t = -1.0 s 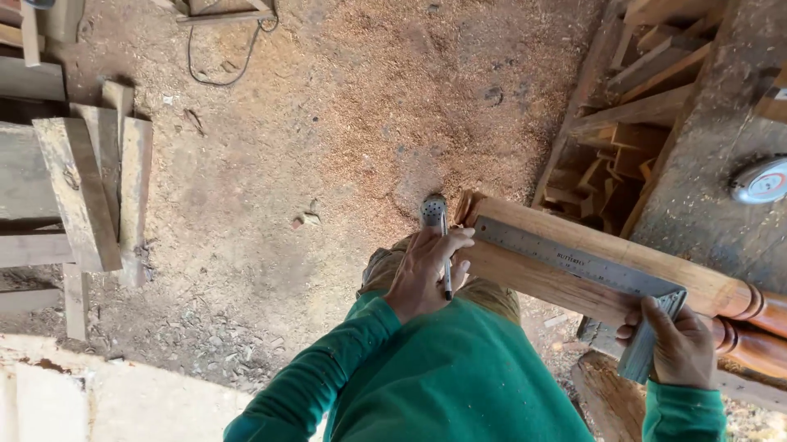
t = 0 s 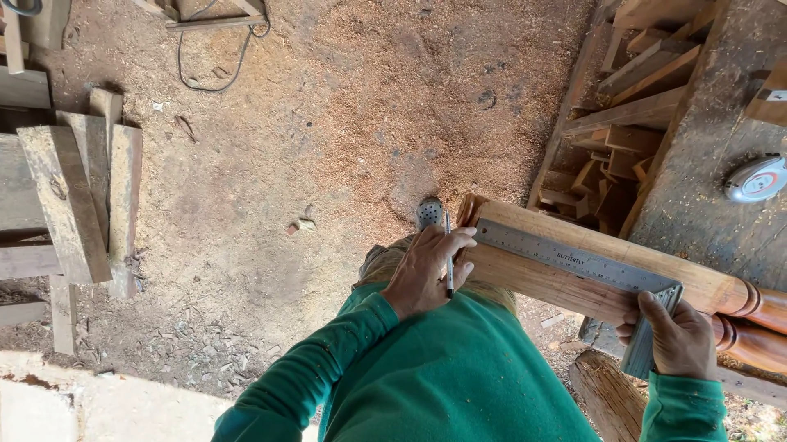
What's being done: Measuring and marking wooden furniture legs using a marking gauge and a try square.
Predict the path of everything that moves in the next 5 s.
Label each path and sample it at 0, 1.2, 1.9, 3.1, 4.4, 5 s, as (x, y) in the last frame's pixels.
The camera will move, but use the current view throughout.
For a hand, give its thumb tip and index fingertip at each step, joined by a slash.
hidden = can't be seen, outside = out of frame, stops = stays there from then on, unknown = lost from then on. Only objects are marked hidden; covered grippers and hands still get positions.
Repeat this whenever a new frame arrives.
ballpoint pen: (449, 255) (432, 251) (445, 207) (459, 210) stops
left hand: (467, 264)/(472, 243) (451, 246)/(463, 221) (467, 209)/(464, 207) (473, 216)/(469, 216) stops

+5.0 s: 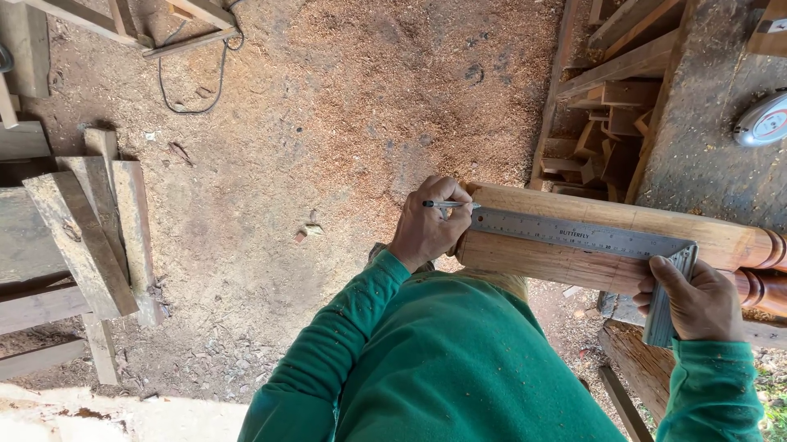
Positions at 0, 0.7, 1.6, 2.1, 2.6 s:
metal try square: (590, 242) (589, 258) (509, 219) (499, 223) (494, 226)
ballpoint pen: (450, 204) (436, 242) (466, 310) (462, 310) (455, 311)
left hand: (465, 209)/(462, 207) (443, 202)/(453, 191) (482, 293)/(488, 299) (479, 295)/(486, 300) (473, 302)/(477, 303)
right hand: (659, 262)/(656, 273) (661, 270)/(656, 276) (538, 195)/(531, 152) (519, 252)/(505, 186) (518, 261)/(506, 190)

